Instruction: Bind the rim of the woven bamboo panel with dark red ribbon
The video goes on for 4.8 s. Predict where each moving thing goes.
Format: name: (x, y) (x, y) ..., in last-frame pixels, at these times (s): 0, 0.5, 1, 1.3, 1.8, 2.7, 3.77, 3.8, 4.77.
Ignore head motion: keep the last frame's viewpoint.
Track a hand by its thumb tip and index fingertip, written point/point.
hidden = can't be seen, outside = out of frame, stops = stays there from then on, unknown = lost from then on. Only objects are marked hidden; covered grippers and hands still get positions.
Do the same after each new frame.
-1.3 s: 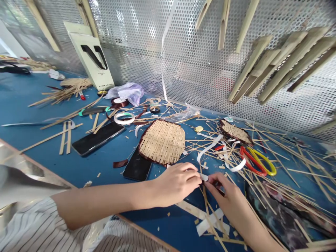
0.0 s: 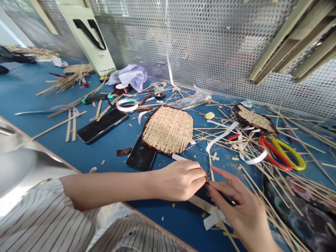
left hand: (204, 184)/(202, 184) (199, 177)/(209, 183) (204, 186)/(202, 186) (204, 189)/(201, 185) (206, 182)/(203, 186) (205, 183)/(203, 184) (206, 180)/(205, 183) (206, 179)/(206, 182) (205, 178)/(207, 181)

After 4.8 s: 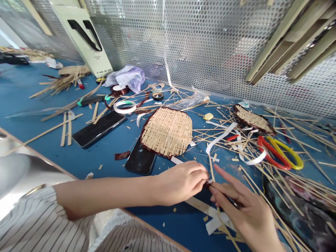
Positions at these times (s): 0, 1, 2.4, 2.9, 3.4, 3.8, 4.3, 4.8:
long dark red ribbon: (208, 184) (200, 177) (207, 178) (210, 178) (212, 177) (210, 176) (205, 176) (209, 174)
white tape backing strip: (178, 161) (109, 117) (101, 115) stops
left hand: (207, 181)/(208, 184) (106, 91)/(101, 103) (195, 179)/(202, 177) (193, 183)/(202, 178) (198, 178)/(205, 173) (197, 174)/(205, 167) (192, 169)/(197, 167) (195, 165)/(203, 146)
right hand: (216, 189)/(214, 169) (219, 180)/(215, 171) (218, 179)/(213, 177) (220, 178)/(217, 177) (221, 179)/(218, 176) (219, 183)/(216, 176) (219, 193)/(211, 180) (216, 192)/(215, 173)

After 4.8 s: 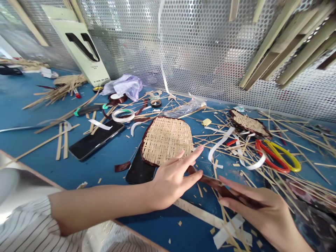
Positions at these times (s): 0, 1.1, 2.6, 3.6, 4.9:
large woven bamboo panel: (167, 141) (167, 143) (167, 142) (167, 150) (152, 148)
long dark red ribbon: (213, 183) (233, 169) (196, 169) (192, 183) (170, 174)
left hand: (199, 174)/(206, 155) (184, 172)/(209, 169) (172, 170)/(188, 150) (156, 172)/(161, 173) (144, 175)/(137, 176)
right hand: (221, 201)/(218, 180) (265, 166)/(260, 181) (219, 176)/(202, 174) (198, 182)/(202, 185) (177, 172)/(175, 165)

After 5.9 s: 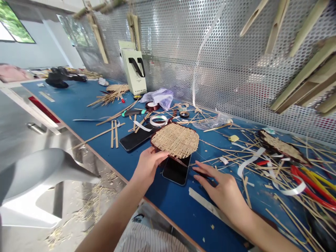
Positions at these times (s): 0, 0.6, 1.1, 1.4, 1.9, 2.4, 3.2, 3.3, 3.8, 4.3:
large woven bamboo panel: (175, 141) (247, 91) (269, 97) (266, 85) (280, 73) (284, 78) (271, 86) (273, 85) (277, 89) (281, 90)
long dark red ribbon: (186, 164) (266, 134) (279, 133) (264, 130) (273, 127) (278, 129) (282, 129) (283, 130) (289, 130) (293, 131)
left hand: (169, 152)/(165, 145) (226, 116)/(229, 108) (249, 116)/(233, 91) (245, 109)/(249, 98) (246, 122)/(250, 96) (255, 121)/(253, 101) (256, 119)/(250, 104) (256, 120)/(251, 105) (260, 121)/(256, 107) (263, 129)/(254, 113)
right hand: (199, 174)/(195, 162) (288, 145)/(285, 143) (285, 139)/(283, 141) (277, 137)/(274, 139) (288, 133)/(284, 134) (288, 130)/(290, 134) (286, 136)/(295, 137) (289, 135)/(297, 136) (306, 128)/(310, 135) (309, 129)/(314, 133)

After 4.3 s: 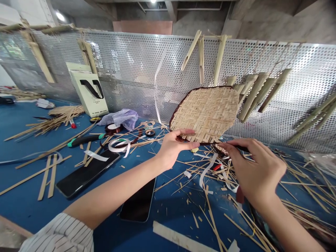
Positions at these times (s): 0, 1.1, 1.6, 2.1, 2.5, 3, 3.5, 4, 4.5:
large woven bamboo panel: (205, 115) (239, 90) (237, 85) (225, 94) (235, 88) (226, 98) (223, 100) (218, 104) (222, 106)
long dark red ribbon: (218, 145) (243, 153) (234, 154) (226, 155) (223, 155) (232, 151) (232, 148) (242, 153) (244, 156)
left hand: (201, 146)/(195, 133) (206, 143)/(200, 131) (197, 138)/(194, 126) (197, 136)/(194, 126) (198, 138)/(196, 128) (200, 141)/(198, 130) (201, 142)/(198, 131) (200, 140)/(197, 130) (201, 143)/(199, 133)
right hand: (226, 143)/(229, 145) (241, 150)/(246, 156) unknown

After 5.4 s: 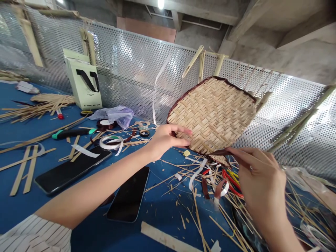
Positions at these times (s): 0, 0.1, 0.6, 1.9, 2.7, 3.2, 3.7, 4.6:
large woven bamboo panel: (212, 115) (210, 114) (209, 112) (215, 120) (219, 130) (208, 128) (200, 112) (207, 116)
long dark red ribbon: (223, 152) (221, 151) (234, 153) (255, 147) (264, 143) (245, 143) (230, 144) (221, 152)
left hand: (191, 144)/(191, 134) (190, 142)/(190, 132) (190, 142)/(189, 130) (189, 146)/(191, 135) (190, 151)/(193, 141) (189, 148)/(192, 138) (189, 140)/(188, 130) (192, 145)/(191, 136)
right hand: (242, 158)/(226, 150) (241, 160)/(226, 148) (240, 156)/(302, 127) (276, 147)/(269, 141) (269, 143)/(269, 139) unknown

